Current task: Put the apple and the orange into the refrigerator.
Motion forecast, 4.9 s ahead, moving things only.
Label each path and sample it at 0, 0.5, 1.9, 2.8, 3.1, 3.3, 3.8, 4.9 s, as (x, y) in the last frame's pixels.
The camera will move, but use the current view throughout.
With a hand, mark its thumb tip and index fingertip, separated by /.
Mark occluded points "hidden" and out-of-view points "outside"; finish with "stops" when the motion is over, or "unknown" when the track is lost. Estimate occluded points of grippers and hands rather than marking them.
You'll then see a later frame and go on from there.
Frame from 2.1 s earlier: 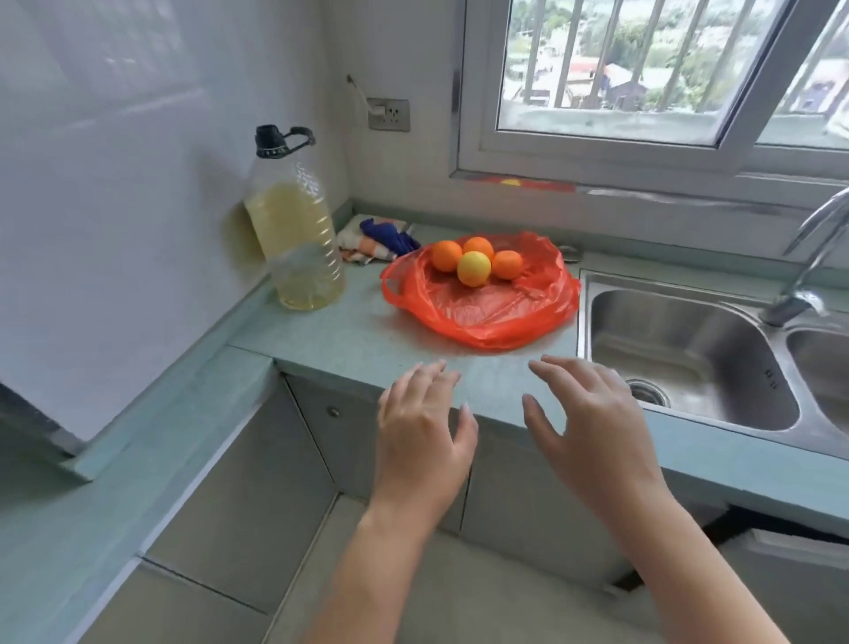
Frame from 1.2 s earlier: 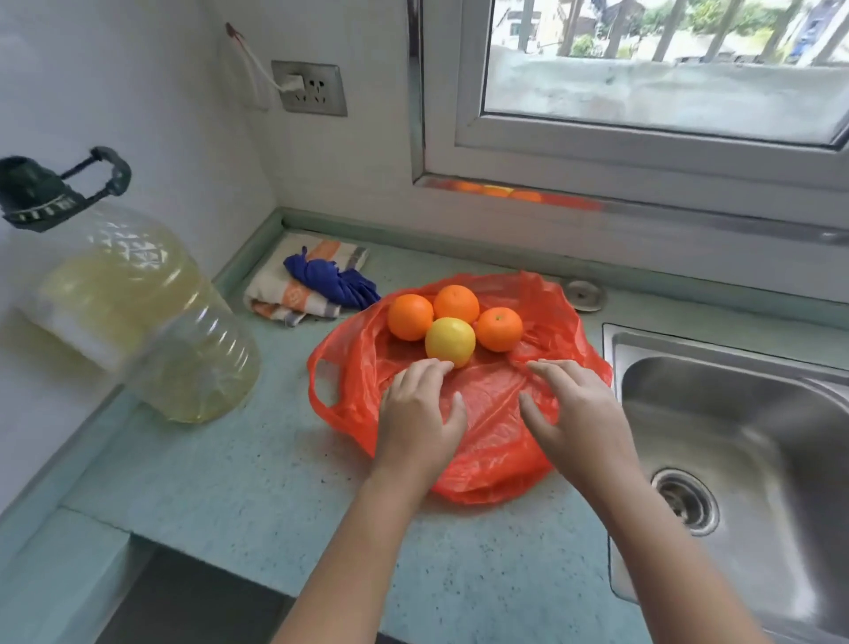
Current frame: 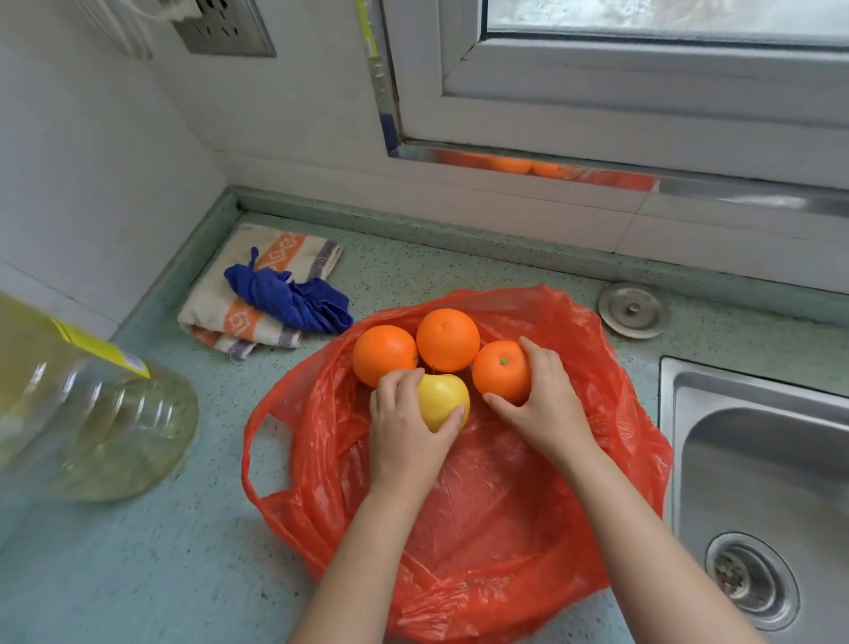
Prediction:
yellow apple: (440, 401) (434, 418) outside hidden hidden hidden hidden hidden
slightly flat orange: (503, 372) (500, 400) outside hidden hidden hidden hidden hidden
left hand: (458, 409)/(421, 371) (462, 428)/(415, 381) outside unknown
right hand: (485, 395)/(520, 333) (481, 425)/(514, 357) unknown

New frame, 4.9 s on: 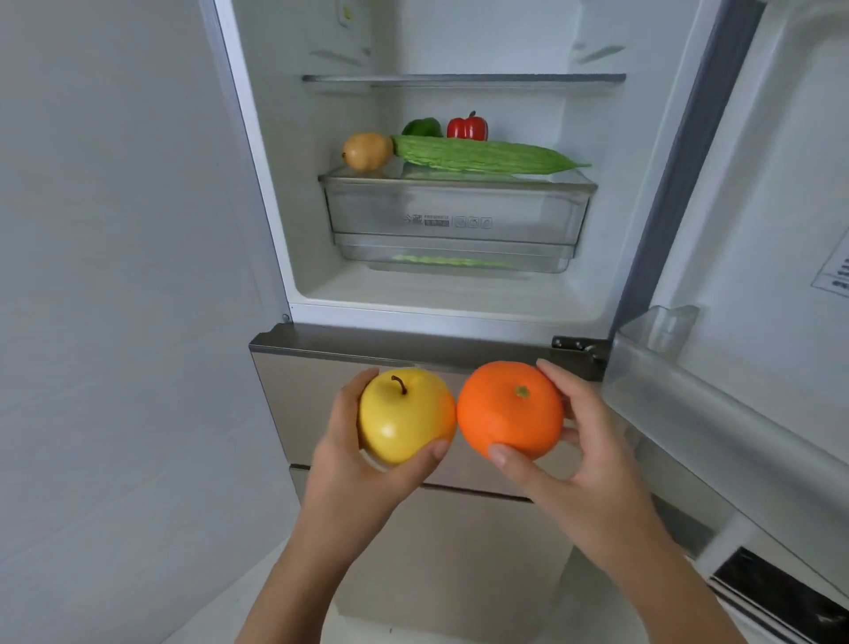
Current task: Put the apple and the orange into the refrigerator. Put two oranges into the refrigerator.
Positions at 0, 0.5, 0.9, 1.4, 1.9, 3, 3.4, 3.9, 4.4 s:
yellow apple: (407, 416) (346, 205) (358, 82) (402, 34) (419, 42) (421, 48) (421, 48) (421, 48) hidden
slightly flat orange: (509, 410) (396, 185) (374, 50) (435, 1) (467, 26) (465, 29) (465, 29) hidden hidden
left hand: (446, 456)/(389, 369) (367, 221)/(336, 170) (383, 89)/(347, 47) (419, 39)/outside (431, 41)/(422, 19) (416, 49)/(389, 4) (382, 79)/(369, 47) (266, 170)/(247, 145) outside
right hand: (497, 469)/(532, 361) (394, 234)/(441, 182) (407, 93)/(448, 53) (451, 35)/outside (474, 51)/(490, 28) (476, 33)/outside (408, 13)/outside (285, 147)/(283, 135) (10, 265)/(8, 246)

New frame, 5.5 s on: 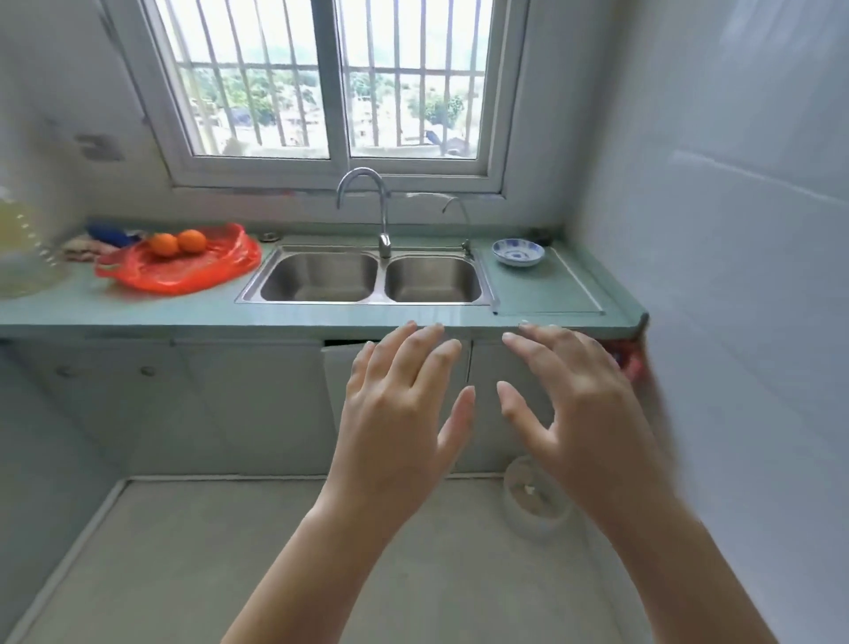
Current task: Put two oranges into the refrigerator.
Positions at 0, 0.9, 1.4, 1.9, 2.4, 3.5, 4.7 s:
left hand: (464, 384)/(449, 350) (89, 281)/(90, 270) (89, 229)/(88, 224) (119, 225)/(120, 225) (127, 221)/(132, 222) (169, 249)/(168, 232) (158, 242)/(148, 232)
right hand: (504, 381)/(510, 338) (100, 260)/(117, 247) (114, 213)/(120, 204) (146, 219)/(152, 211) (155, 225)/(160, 216) (174, 239)/(183, 230) (178, 251)/(201, 241)

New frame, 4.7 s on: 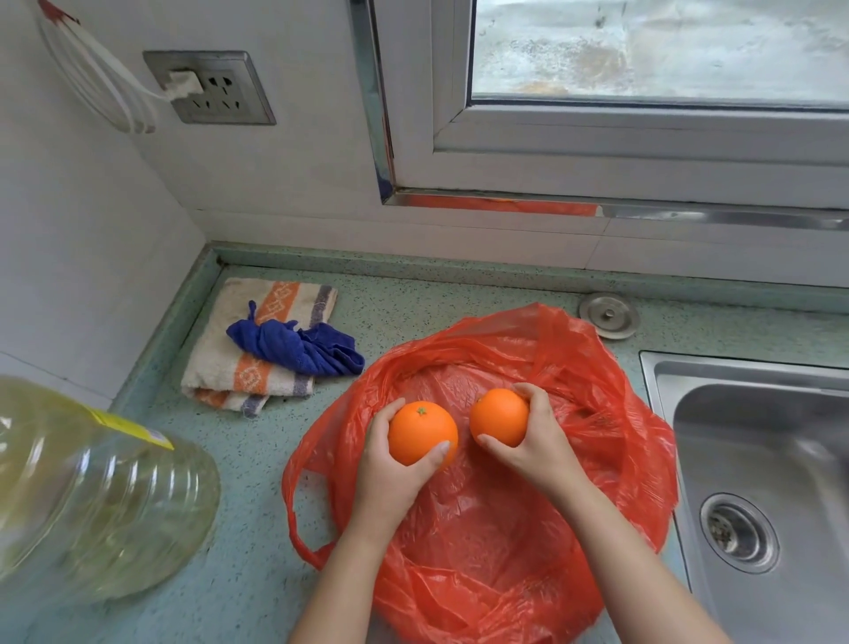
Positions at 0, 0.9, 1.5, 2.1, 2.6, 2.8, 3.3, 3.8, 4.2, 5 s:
round orange: (423, 434) (594, 596) outside hidden hidden hidden hidden hidden hidden hidden
round orange: (500, 418) (686, 549) outside hidden hidden hidden hidden hidden hidden hidden
left hand: (447, 444)/(407, 395) outside/(568, 510) outside unknown
right hand: (478, 438)/(513, 383) (653, 594)/(724, 482) outside unknown

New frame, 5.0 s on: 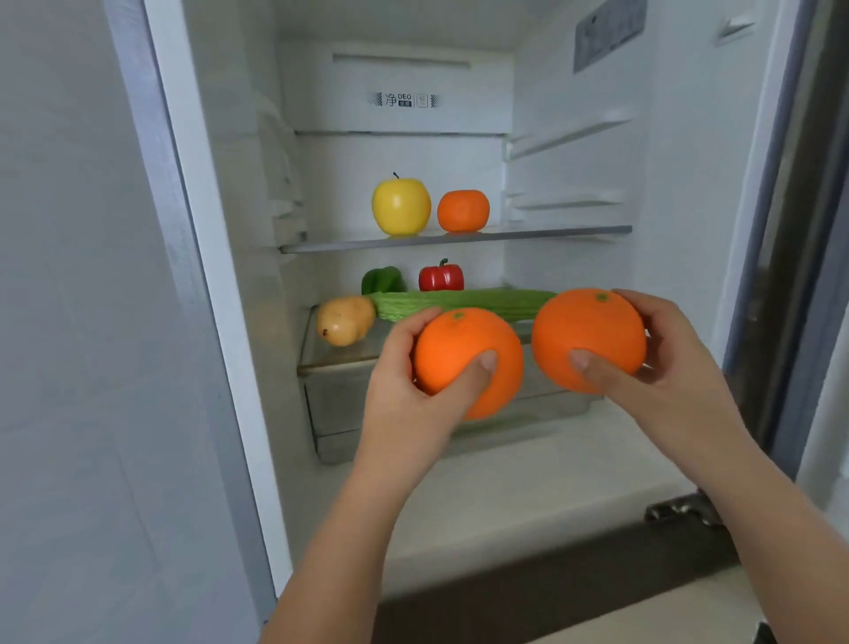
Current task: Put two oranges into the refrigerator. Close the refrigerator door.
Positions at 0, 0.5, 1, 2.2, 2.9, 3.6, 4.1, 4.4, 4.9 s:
round orange: (467, 364) (425, 208) (385, 201) (384, 198) stops
round orange: (589, 340) (541, 187) (471, 190) (463, 199) stops
left hand: (500, 363)/(455, 305) (459, 197)/(411, 160) (415, 183)/(373, 153) (419, 200)/(372, 148) (402, 215)/(353, 141) (431, 358)/(422, 317) (470, 447)/(455, 398) (612, 537)/(567, 472) outside
right hand: (576, 365)/(610, 286) (533, 185)/(550, 151) (457, 191)/(469, 159) (455, 203)/(462, 157) (465, 204)/(485, 145) (471, 332)/(474, 297) (524, 435)/(522, 386) (680, 519)/(652, 457) outside

